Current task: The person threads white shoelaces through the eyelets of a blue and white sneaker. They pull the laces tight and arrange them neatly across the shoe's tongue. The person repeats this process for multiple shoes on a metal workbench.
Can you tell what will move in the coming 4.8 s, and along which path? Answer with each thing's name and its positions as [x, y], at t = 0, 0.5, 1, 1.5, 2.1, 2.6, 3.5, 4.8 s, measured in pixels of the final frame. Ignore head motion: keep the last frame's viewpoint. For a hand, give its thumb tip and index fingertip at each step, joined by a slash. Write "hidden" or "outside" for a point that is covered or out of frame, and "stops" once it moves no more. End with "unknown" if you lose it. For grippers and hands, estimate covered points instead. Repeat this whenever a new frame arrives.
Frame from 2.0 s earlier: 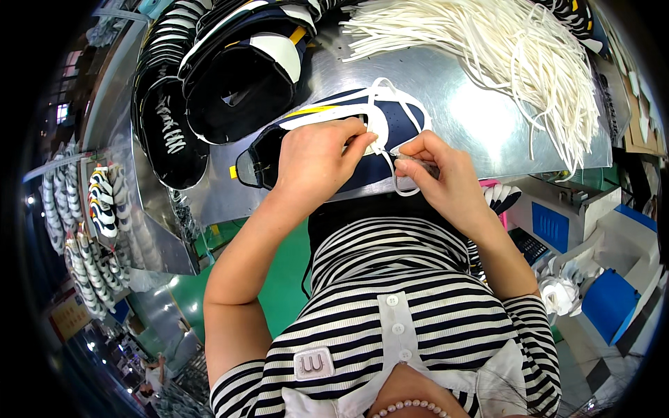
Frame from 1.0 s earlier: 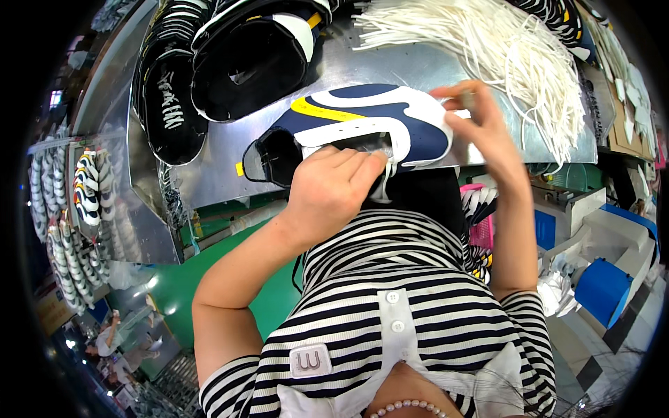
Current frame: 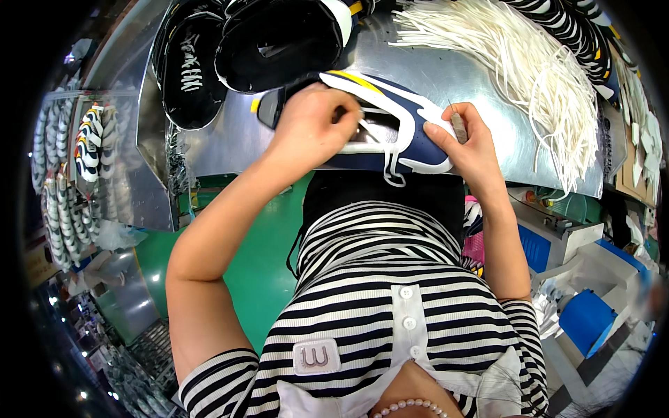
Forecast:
navy and white sneaker upper: [361, 123] [374, 121] [411, 114] [377, 122] [379, 119] [378, 117] [377, 112] [383, 126]
white shoelace: [378, 146] [301, 105] [423, 91] [408, 129] [416, 144] [400, 151] [410, 133] [413, 134]
lacing hook tool: [458, 125] [477, 122] [438, 116] [445, 112] [452, 144] hidden hidden [436, 169]
left hand: [352, 116]/[352, 114] [203, 109]/[205, 105] [407, 98]/[410, 92] [400, 89]/[396, 112] [404, 122]/[396, 106] [400, 128]/[404, 127] [403, 114]/[398, 101] [394, 150]/[376, 132]
right hand: [426, 127]/[445, 122] [451, 122]/[466, 120] [418, 112]/[417, 107] [421, 112]/[430, 94] [431, 137]/[437, 131] [406, 122]/[418, 109] [419, 93]/[427, 85] [422, 163]/[426, 151]

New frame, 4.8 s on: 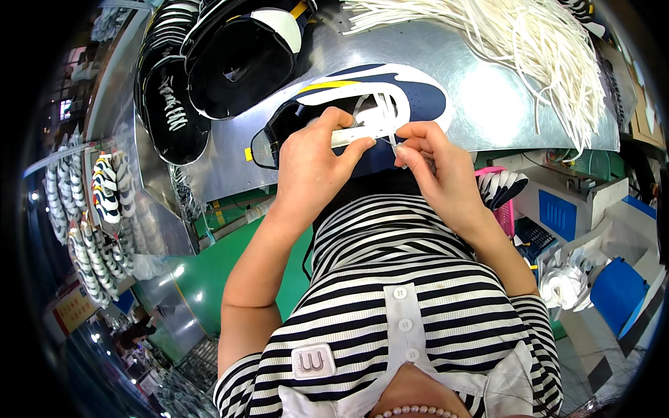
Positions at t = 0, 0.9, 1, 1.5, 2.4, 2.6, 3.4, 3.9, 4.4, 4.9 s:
navy and white sneaker upper: [353, 120] [351, 118] [354, 119] [352, 129] [333, 139] [333, 138] [332, 132] [332, 126] [340, 109] [346, 101]
white shoelace: [385, 120] [379, 117] [387, 133] [379, 159] [368, 147] [365, 152] [360, 142] [368, 128] [368, 105] [397, 106]
lacing hook tool: [418, 153] [400, 144] [398, 143] [386, 139] [390, 121] [390, 133] [372, 124] [416, 119] [425, 142] [421, 142]
left hand: [371, 141]/[348, 127] [378, 156]/[368, 139] [372, 156]/[359, 138] [375, 168]/[363, 160] [345, 134]/[324, 118] [341, 136]/[320, 118] [342, 135]/[319, 117] [333, 122]/[317, 101] [351, 154]/[332, 121] [378, 139]/[366, 123]
right hand: [400, 150]/[404, 136] [380, 140]/[392, 130] [392, 152]/[404, 140] [373, 147]/[367, 131] [369, 124]/[375, 104] [369, 135]/[378, 121] [366, 129]/[366, 103] [391, 125]/[399, 104] [397, 140]/[411, 134] [397, 142]/[400, 137]

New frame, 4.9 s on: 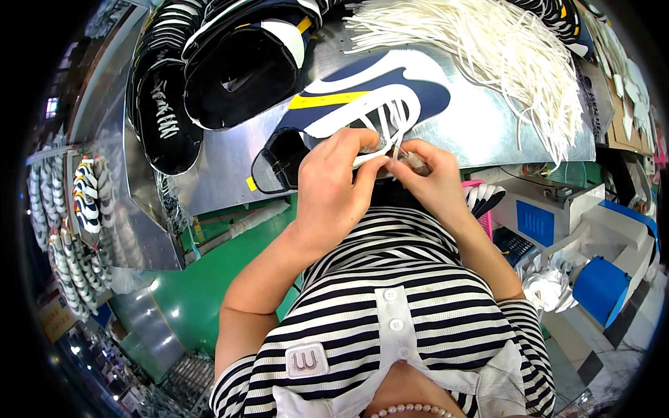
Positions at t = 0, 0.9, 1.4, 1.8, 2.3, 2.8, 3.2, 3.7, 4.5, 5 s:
navy and white sneaker upper: [350, 120] [342, 130] [345, 129] [350, 129] [343, 128] [342, 128] [342, 129] [343, 141] [340, 147] [335, 147]
white shoelace: [392, 125] [380, 119] [381, 117] [383, 120] [371, 113] [367, 120] [369, 153] [373, 141] [369, 152] [371, 150]
lacing hook tool: [413, 160] [412, 111] [410, 156] [407, 160] [390, 150] [389, 150] [389, 149] [405, 88] [405, 123] [398, 126]
left hand: [377, 157]/[368, 142] [376, 157]/[358, 133] [374, 145]/[357, 132] [376, 149]/[360, 138] [367, 145]/[351, 137] [366, 152]/[357, 143] [354, 159]/[354, 156] [364, 170]/[358, 162] [339, 124]/[338, 111] [362, 136]/[337, 113]
right hand: [391, 160]/[393, 155] [388, 106]/[388, 104] [403, 153]/[407, 145] [398, 154]/[403, 153] [390, 152]/[399, 140] [370, 140]/[384, 132] [395, 148]/[388, 127] [406, 86]/[398, 64] [380, 141]/[378, 130] [378, 124]/[382, 111]

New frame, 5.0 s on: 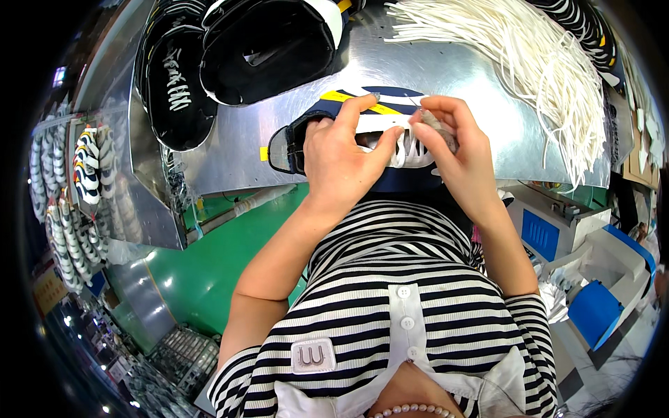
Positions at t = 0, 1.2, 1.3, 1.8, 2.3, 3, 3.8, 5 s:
navy and white sneaker upper: [366, 140] [385, 140] [380, 135] [386, 141] [388, 123] [390, 134] [377, 124] [375, 161]
white shoelace: [406, 148] [408, 146] [403, 138] [399, 150] [401, 129] [413, 127] [405, 118] [419, 160]
lacing hook tool: [437, 127] [460, 126] [446, 151] [418, 147] [403, 206] [436, 154] [423, 165] [452, 117]
left hand: [396, 131]/[372, 104] [386, 157]/[374, 109] [386, 148]/[371, 102] [387, 149]/[375, 106] [386, 102]/[375, 84] [381, 157]/[376, 139] [389, 152]/[376, 135] [334, 203]/[309, 179]
right hand: [417, 122]/[422, 109] [432, 121]/[437, 106] [421, 143]/[419, 122] [403, 152]/[399, 135] [393, 182]/[387, 173] [410, 157]/[411, 157] [413, 165]/[420, 159] [445, 118]/[442, 104]

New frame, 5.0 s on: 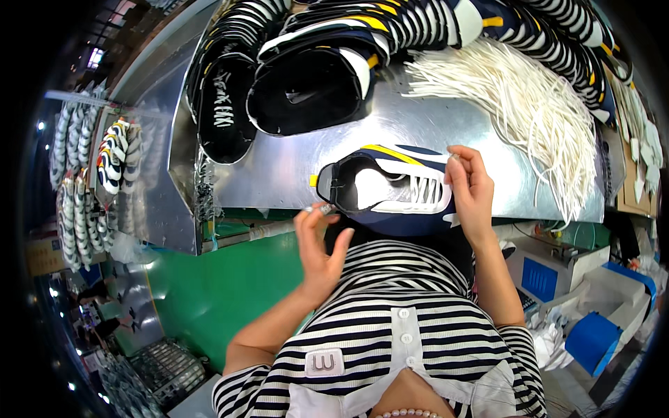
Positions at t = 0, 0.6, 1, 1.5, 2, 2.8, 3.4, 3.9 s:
navy and white sneaker upper: [389, 189] [211, 121] [228, 111] stops
white shoelace: [423, 190] [207, 135] [220, 114] stops
lacing hook tool: [455, 162] [447, 129] [451, 97] [444, 98] hidden hidden [418, 166] [427, 166]
navy and white sneaker upper: [308, 94] [308, 94] [324, 103] [301, 124] [356, 142] [362, 148] [361, 156] [359, 162]
white shoelace: hidden hidden hidden hidden [518, 159] [471, 190] [466, 190] [416, 193]
left hand: [349, 228]/[331, 203] [246, 94]/[234, 85] [259, 89]/[257, 83] [309, 181]/[313, 168] [345, 152]/[335, 131] [366, 111]/[390, 136] [384, 153]/[396, 156] [380, 152]/[388, 149]
right hand: [449, 162]/[447, 151] [434, 127]/[437, 113] [448, 99]/[448, 91] [442, 94]/[443, 89] [526, 181]/[529, 164] [394, 145]/[392, 150] [396, 166]/[396, 169] [410, 170]/[418, 157]

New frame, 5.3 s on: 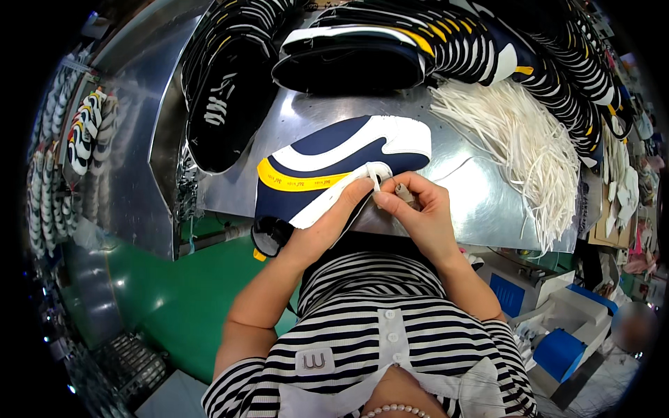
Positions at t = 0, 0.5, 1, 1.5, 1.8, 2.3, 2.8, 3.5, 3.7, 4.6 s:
lacing hook tool: [403, 193] [425, 208] [425, 196] [469, 144] [420, 181] [471, 285] [449, 174] [449, 209] [442, 203] [466, 189]
navy and white sneaker upper: [340, 178] [360, 190] [360, 195] [369, 163] [376, 136] [413, 163] [396, 176] [399, 174] [406, 176] [383, 185]
white shoelace: [378, 186] [389, 208] [404, 203] [408, 197] [388, 184] [424, 204] [434, 176] [438, 180] [437, 182] [412, 228]
left hand: [366, 186]/[370, 169] [386, 195]/[389, 179] [389, 201]/[392, 185] [376, 204]/[375, 185] [380, 187]/[381, 173] [402, 188]/[402, 171] [426, 192]/[413, 183] [426, 182]/[407, 182] [422, 191]/[416, 183] [412, 217]/[406, 219]
right hand: [378, 192]/[383, 192] [409, 205]/[414, 199] [424, 197]/[431, 178] [443, 145]/[449, 134] [396, 186]/[400, 183] [451, 284]/[452, 278] [434, 173]/[438, 164] [439, 204]/[441, 202] [436, 203]/[441, 200] [433, 194]/[456, 176]

